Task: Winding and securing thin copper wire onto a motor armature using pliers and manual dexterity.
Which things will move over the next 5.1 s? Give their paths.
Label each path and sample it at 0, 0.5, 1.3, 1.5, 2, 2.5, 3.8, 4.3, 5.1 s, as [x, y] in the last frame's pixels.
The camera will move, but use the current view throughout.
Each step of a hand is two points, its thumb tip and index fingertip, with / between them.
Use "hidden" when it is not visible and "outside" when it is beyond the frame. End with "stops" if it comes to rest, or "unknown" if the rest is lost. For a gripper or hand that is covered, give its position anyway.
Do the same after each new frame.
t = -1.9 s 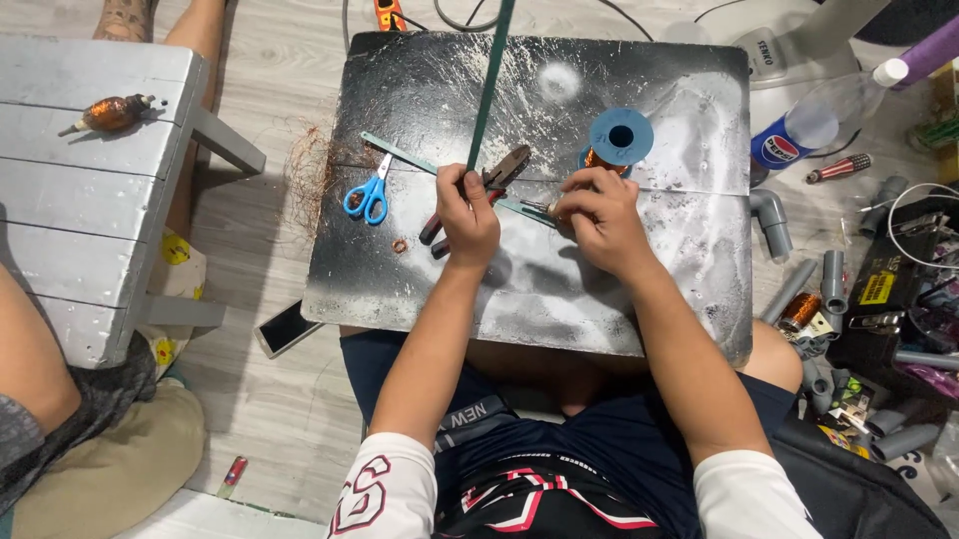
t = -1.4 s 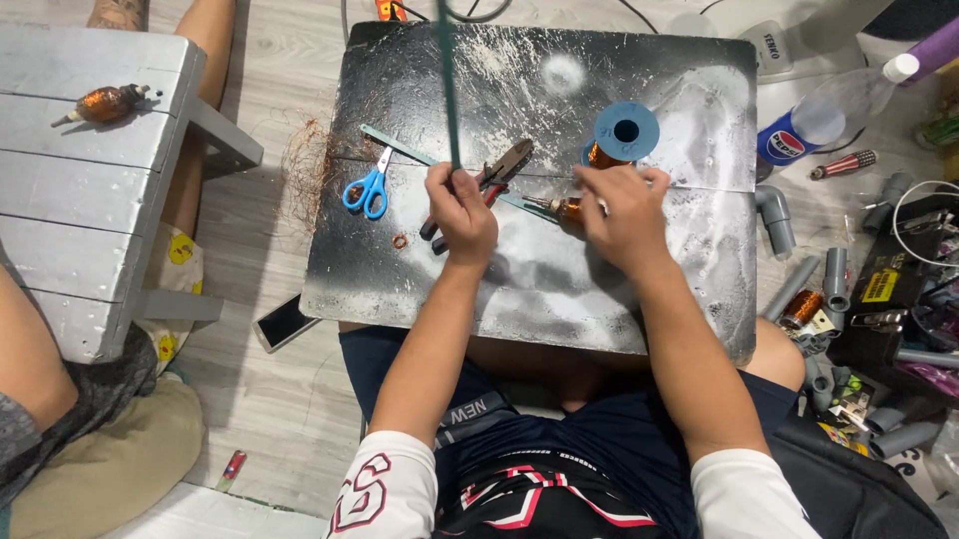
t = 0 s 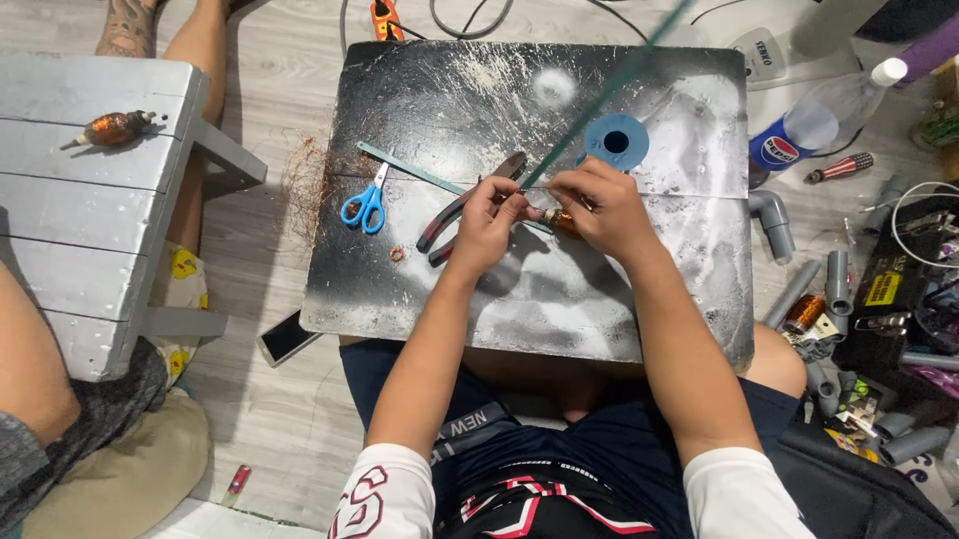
long green hacksaw blade: [607, 93] [535, 82] [547, 83] [565, 89] [551, 84] [538, 78] [551, 80] [556, 77] [557, 75]
right hand: [554, 188]/[551, 188] [538, 199]/[535, 195] stops

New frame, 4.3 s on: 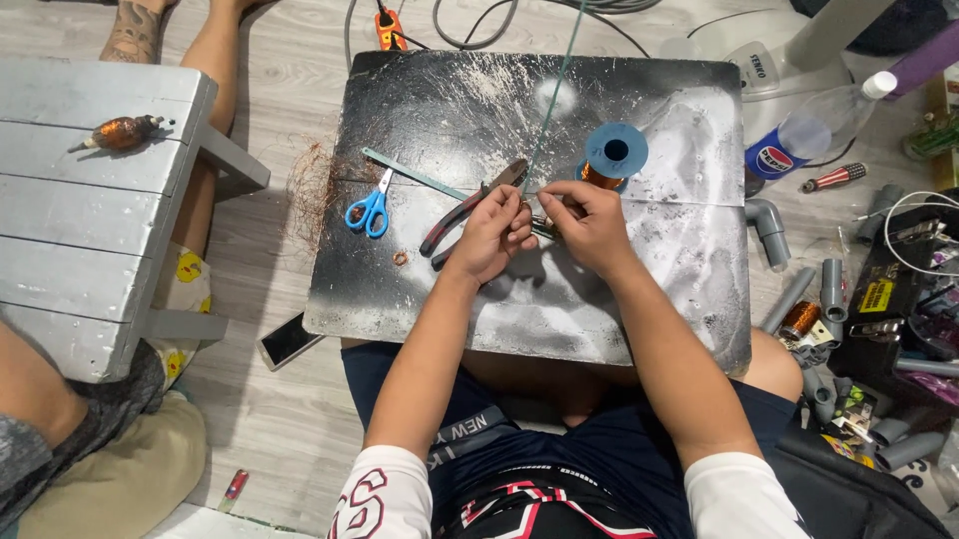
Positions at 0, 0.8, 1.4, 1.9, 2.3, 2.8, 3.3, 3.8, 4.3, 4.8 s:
long green hacksaw blade: [557, 85] [558, 84] [578, 81] [545, 76] [630, 88] [625, 82] [650, 113] [672, 141] [622, 109] [571, 77]
small coil of thin copper wire: hidden [520, 202] [520, 202] [520, 203] [521, 204] [524, 218] [531, 224] [536, 233] [548, 226] hidden
left hand: [513, 193]/[517, 196] [509, 189]/[513, 196] [521, 195]/[513, 193] [521, 195]/[510, 189] [508, 195]/[516, 176] [516, 206]/[532, 178] [523, 209]/[545, 193] [526, 216]/[549, 202] [533, 207]/[549, 189] [542, 205]/[541, 204]
right hand: [542, 198]/[540, 195] [539, 203]/[537, 199] [539, 201]/[534, 198] [538, 201]/[533, 196] [538, 199]/[539, 199] [543, 206]/[529, 187] [550, 211]/[534, 208] [547, 214]/[538, 218] [542, 213]/[534, 211] [541, 198]/[538, 192]

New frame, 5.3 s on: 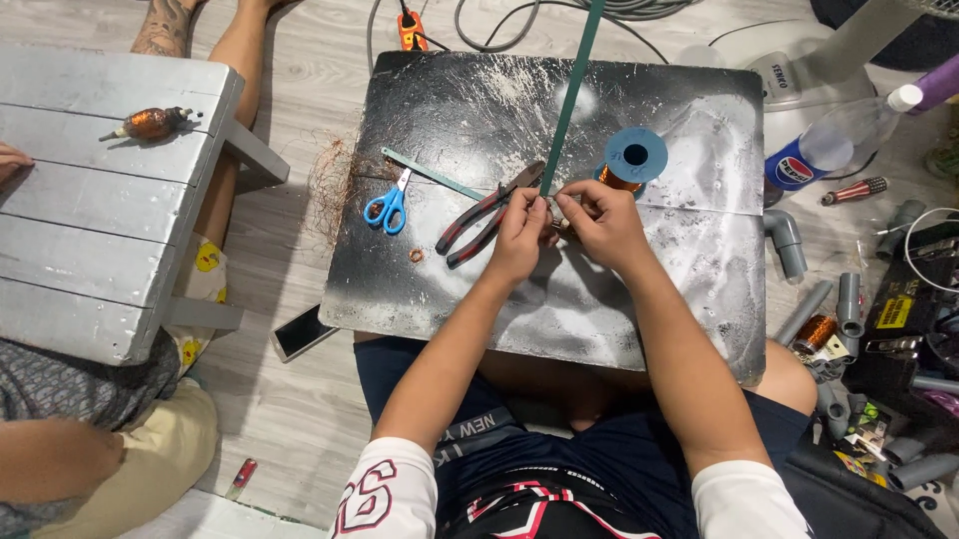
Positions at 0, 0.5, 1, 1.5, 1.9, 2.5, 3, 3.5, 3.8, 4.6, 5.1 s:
long green hacksaw blade: [574, 85] [573, 89] [581, 92] [576, 95] [568, 95] [605, 96] [591, 98] [605, 101] [611, 103] [643, 100] [630, 98]
left hand: [538, 200]/[549, 202] [544, 200]/[554, 215] [545, 201]/[561, 223] [565, 212]/[560, 208] [558, 207]/[562, 208] [554, 208]/[551, 215] [563, 213]/[560, 204] [554, 208]/[557, 198] [555, 207]/[548, 184] [550, 200]/[554, 187] [545, 196]/[549, 180]
right hand: [558, 201]/[555, 198] [561, 196]/[554, 188] [556, 198]/[550, 197] [562, 199]/[557, 196] [563, 199]/[556, 193] [562, 206]/[559, 200] [566, 197]/[559, 198] [563, 199]/[551, 209] [573, 202]/[559, 171] [576, 205]/[564, 163] [567, 194]/[567, 184]

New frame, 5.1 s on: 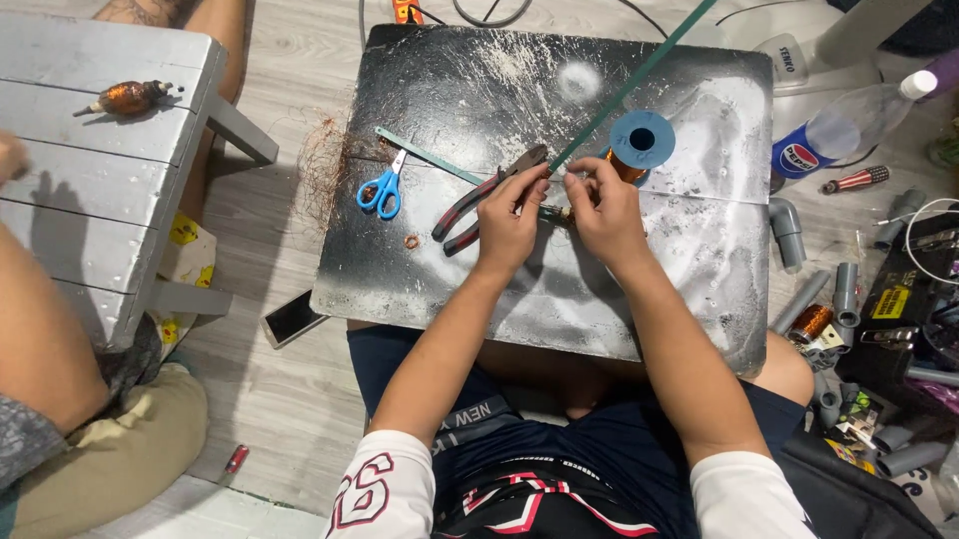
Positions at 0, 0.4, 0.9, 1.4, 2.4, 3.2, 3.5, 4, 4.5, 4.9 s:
long green hacksaw blade: [635, 78] [634, 78] [634, 79] [621, 82] [609, 79] [599, 83] [578, 80] [589, 81] [591, 87] [592, 92]
small coil of thin copper wire: hidden hidden hidden [552, 178] [550, 180] [563, 189] [558, 186] [555, 184] [561, 196] [564, 210]
left hand: [544, 180]/[548, 163] [543, 179]/[548, 163] [546, 179]/[551, 163] [543, 181]/[549, 166] [538, 180]/[548, 169] [554, 191]/[555, 189] [553, 188]/[553, 185] [549, 184]/[556, 184] [551, 191]/[562, 205] [556, 190]/[565, 200]

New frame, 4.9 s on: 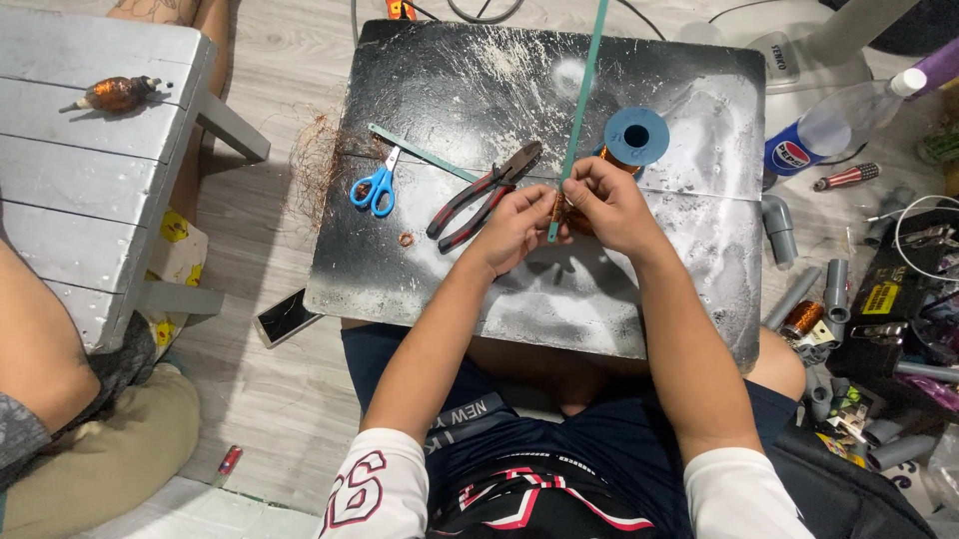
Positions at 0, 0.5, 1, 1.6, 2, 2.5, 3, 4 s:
long green hacksaw blade: [586, 93] [586, 81] [600, 85] [606, 84] [598, 85] [598, 86] [589, 88] hidden
left hand: [551, 191]/[560, 200] [560, 192]/[560, 191] [549, 185]/[556, 190] [547, 186]/[548, 180] [540, 182]/[544, 178] [540, 182]/[544, 180] [537, 182]/[541, 179] [538, 186]/[545, 190]
right hand: [560, 180]/[560, 187] [571, 179]/[563, 161] [565, 188]/[562, 157] [566, 187]/[564, 158] [569, 188]/[565, 155] [570, 187]/[570, 156] [566, 191]/[564, 163] [558, 186]/[560, 167]

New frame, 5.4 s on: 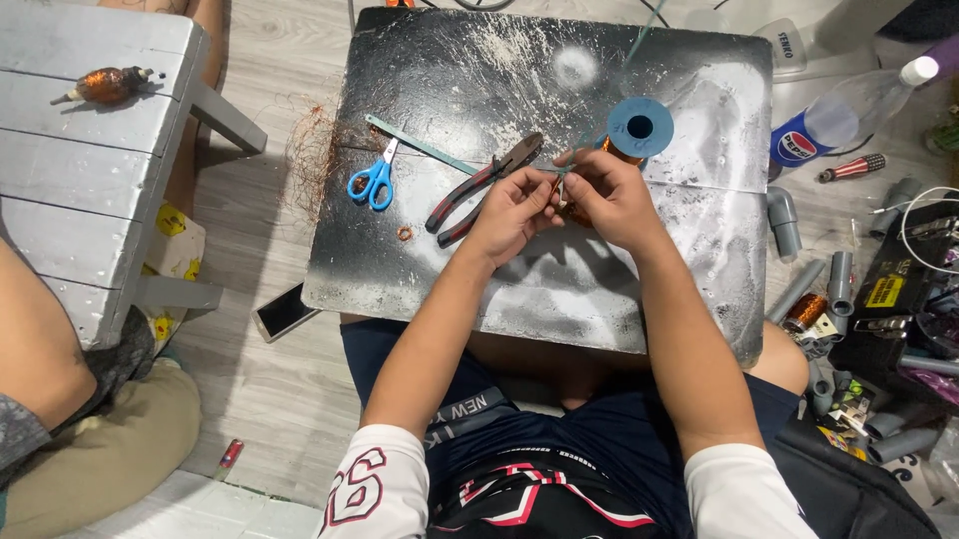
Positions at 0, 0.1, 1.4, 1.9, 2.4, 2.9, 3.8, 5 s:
long green hacksaw blade: [617, 78] [616, 77] [595, 64] [595, 65] [636, 70] [610, 69] [595, 67] [599, 68]
right hand: [566, 173]/[558, 162] [566, 172]/[558, 162] [571, 168]/[566, 156] [570, 170]/[566, 150] [567, 174]/[561, 149] [564, 174]/[556, 142] [557, 182]/[556, 155] [558, 182]/[558, 154]

